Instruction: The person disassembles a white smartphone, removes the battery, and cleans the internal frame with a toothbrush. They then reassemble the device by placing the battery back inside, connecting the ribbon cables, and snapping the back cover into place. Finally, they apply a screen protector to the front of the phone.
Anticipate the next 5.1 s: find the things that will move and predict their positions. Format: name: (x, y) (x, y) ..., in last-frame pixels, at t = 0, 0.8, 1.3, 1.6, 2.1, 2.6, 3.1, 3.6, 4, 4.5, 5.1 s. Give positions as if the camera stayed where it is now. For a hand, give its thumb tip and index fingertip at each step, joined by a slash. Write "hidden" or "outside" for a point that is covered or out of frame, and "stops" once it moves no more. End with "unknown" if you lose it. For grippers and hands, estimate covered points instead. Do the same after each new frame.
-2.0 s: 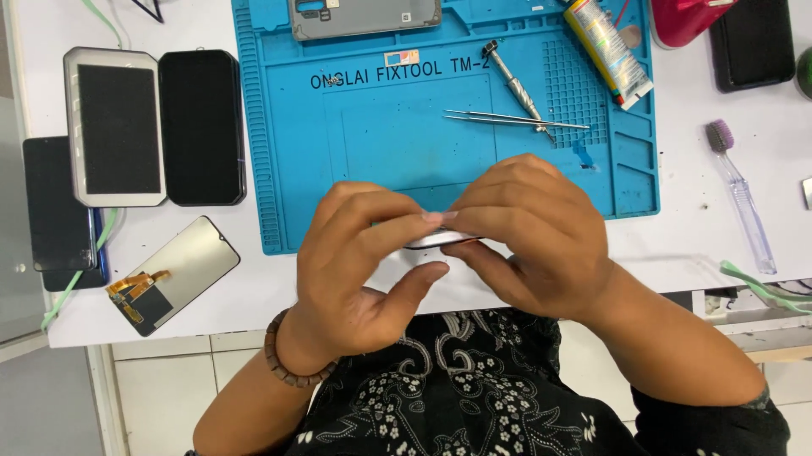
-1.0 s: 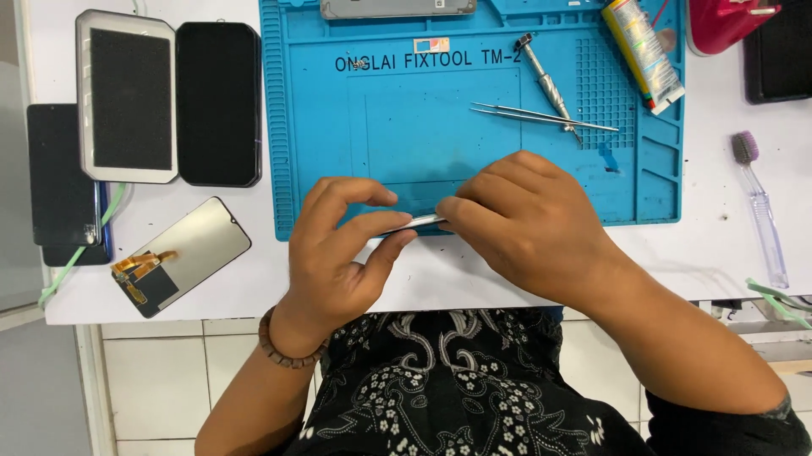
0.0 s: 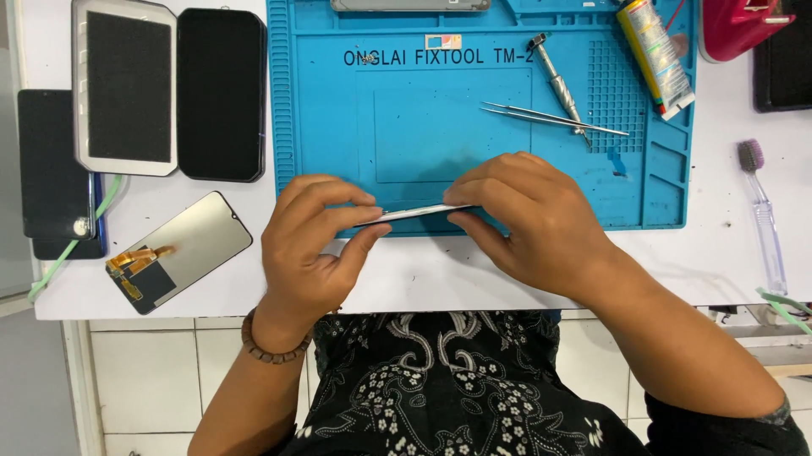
white smartphone: (414, 213) (453, 206) (439, 204) (437, 208) (446, 211) (444, 219) (442, 217) (422, 218) (416, 215) stops
left hand: (387, 220)/(378, 215) (444, 204)/(440, 211) (386, 214)/(376, 200) (382, 219)/(376, 208) (384, 222)/(379, 214) (388, 257)/(386, 228) (418, 285)/(337, 149) (427, 273)/(369, 193) (429, 263)/(378, 192) (431, 256)/(383, 186) (434, 254)/(390, 191)
right hand: (449, 212)/(451, 203) (467, 209)/(469, 204) (505, 201)/(507, 188) (502, 205)/(507, 198) (516, 206)/(512, 191) (516, 222)/(513, 209) (507, 248)/(513, 244) (461, 257)/(474, 233) (450, 248)/(462, 229) (449, 242)/(457, 225) (458, 239)/(442, 239)

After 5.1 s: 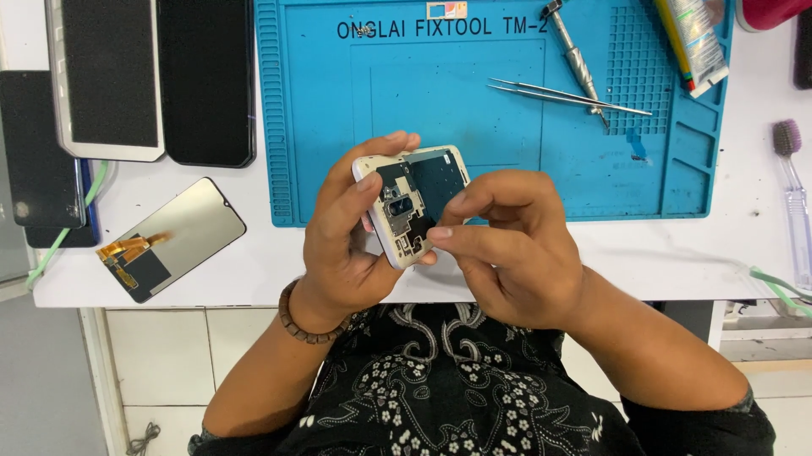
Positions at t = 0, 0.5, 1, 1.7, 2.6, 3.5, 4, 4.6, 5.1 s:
white smartphone: (411, 203) (411, 203) (410, 204) (415, 203) (414, 198) (412, 159) (422, 153) (455, 171) (472, 180)
left hand: (432, 248)/(380, 182) (431, 255)/(376, 184) (429, 256)/(375, 181) (440, 251)/(380, 184) (431, 250)/(372, 172) (426, 190)/(365, 96) (414, 147)/(381, 67) (474, 139)/(458, 52) (490, 147)/(481, 76)
right hand: (459, 231)/(441, 233) (453, 235)/(447, 222) (445, 239)/(450, 230) (448, 242)/(462, 233) (464, 246)/(467, 233) (710, 147)/(726, 146) (801, 147)/(796, 127) unknown

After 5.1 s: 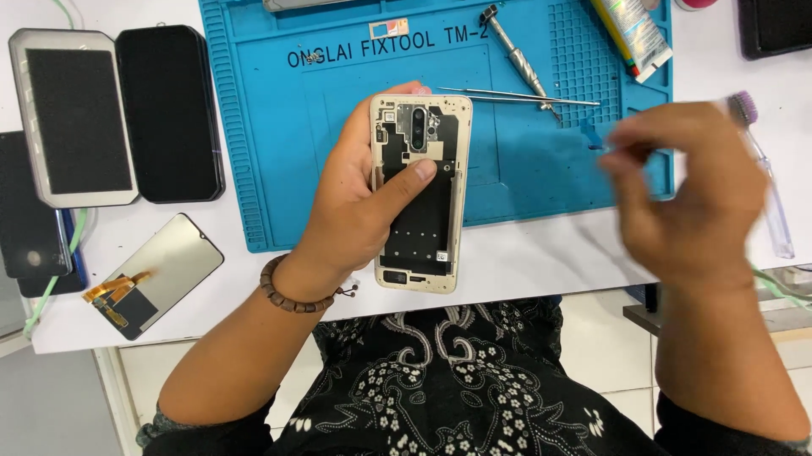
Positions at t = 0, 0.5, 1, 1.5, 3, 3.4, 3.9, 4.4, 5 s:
white smartphone: (420, 193) (399, 189) (392, 190) (396, 192) (395, 198) (394, 199) (392, 199) (390, 201) (375, 193)
left hand: (428, 161)/(418, 92) (406, 159)/(394, 89) (400, 160)/(385, 92) (401, 162)/(389, 88) (404, 161)/(406, 99) (400, 158)/(401, 96) (404, 161)/(403, 96) (395, 158)/(401, 89) (377, 149)/(391, 81)
right hand: (615, 140)/(618, 142) (447, 182)/(443, 168) (436, 184)/(434, 177) (445, 188)/(447, 185) (456, 195)/(446, 206) (457, 182)/(457, 210) (453, 174)/(434, 184) (450, 196)/(454, 204) (651, 136)/(688, 153)

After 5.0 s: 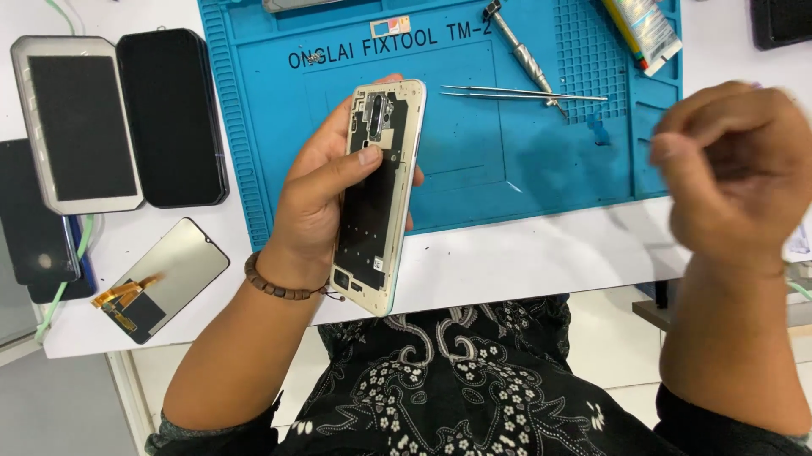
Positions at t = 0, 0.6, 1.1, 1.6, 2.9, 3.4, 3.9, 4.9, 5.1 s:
white smartphone: (378, 195) (384, 197) (385, 193) (387, 190) (381, 194) (384, 192) (382, 172) (423, 77) (418, 67)
left hand: (379, 151)/(392, 80) (393, 156)/(393, 86) (395, 155)/(391, 85) (399, 154)/(394, 84) (388, 156)/(383, 90) (389, 155)/(384, 88) (377, 133)/(368, 73) (356, 73)/(350, 24) (364, 67)/(356, 34)
right hand: (660, 132)/(699, 148) outside outside outside unknown

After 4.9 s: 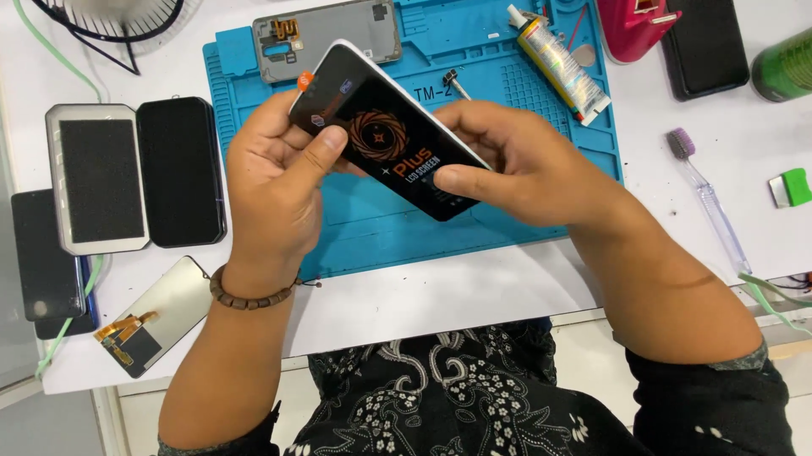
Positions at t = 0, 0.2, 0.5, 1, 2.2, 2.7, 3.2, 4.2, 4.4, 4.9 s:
white smartphone: (391, 133) (390, 124) (412, 101) (468, 60) (445, 83) stops
SIM card tray: (368, 92) (368, 92) (368, 92) (368, 92) (365, 103) (369, 102) (371, 103) (383, 109) stops
left hand: (338, 131)/(334, 94) (345, 126)/(340, 100) (323, 102)/(350, 83) (357, 105)/(350, 94) (367, 110)/(356, 98) (367, 106)/(357, 106) (370, 105)/(356, 107) (376, 117)/(366, 112) stops
right hand: (440, 180)/(413, 143) (407, 203)/(423, 90) (424, 170)/(456, 69) (459, 128)/(506, 27) (453, 145)/(481, 46) (454, 153)/(476, 53) (453, 152)/(473, 58) (449, 143)/(474, 60) (447, 145)/(476, 54) (444, 148)/(478, 50)

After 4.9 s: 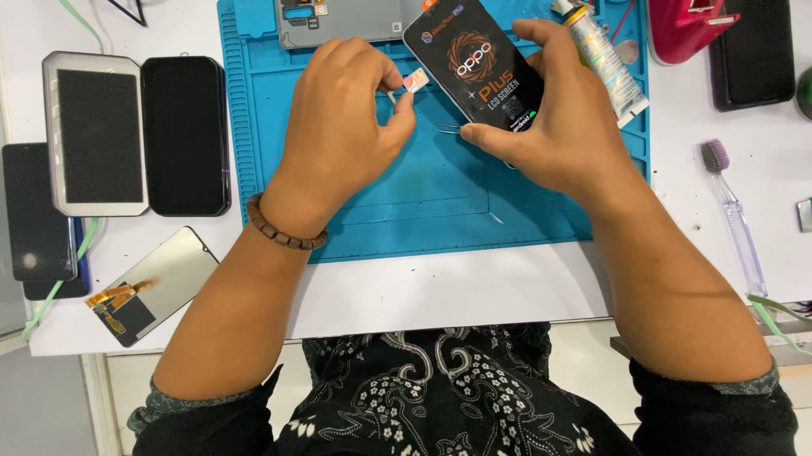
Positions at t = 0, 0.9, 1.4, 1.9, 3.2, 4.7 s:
white smartphone: (477, 68) (461, 77) (459, 80) (465, 85) (456, 93) (447, 76)
left hand: (405, 92)/(393, 91) (410, 94)/(396, 96) (409, 94)/(396, 99) (394, 89)/(388, 13) (417, 108)/outside (397, 87)/(387, 26)
right hand: (468, 134)/(516, 30) (452, 148)/(506, 32) (454, 152)/(500, 33) (462, 148)/(495, 35) (461, 176)/(474, 38) (469, 129)/(488, 112)

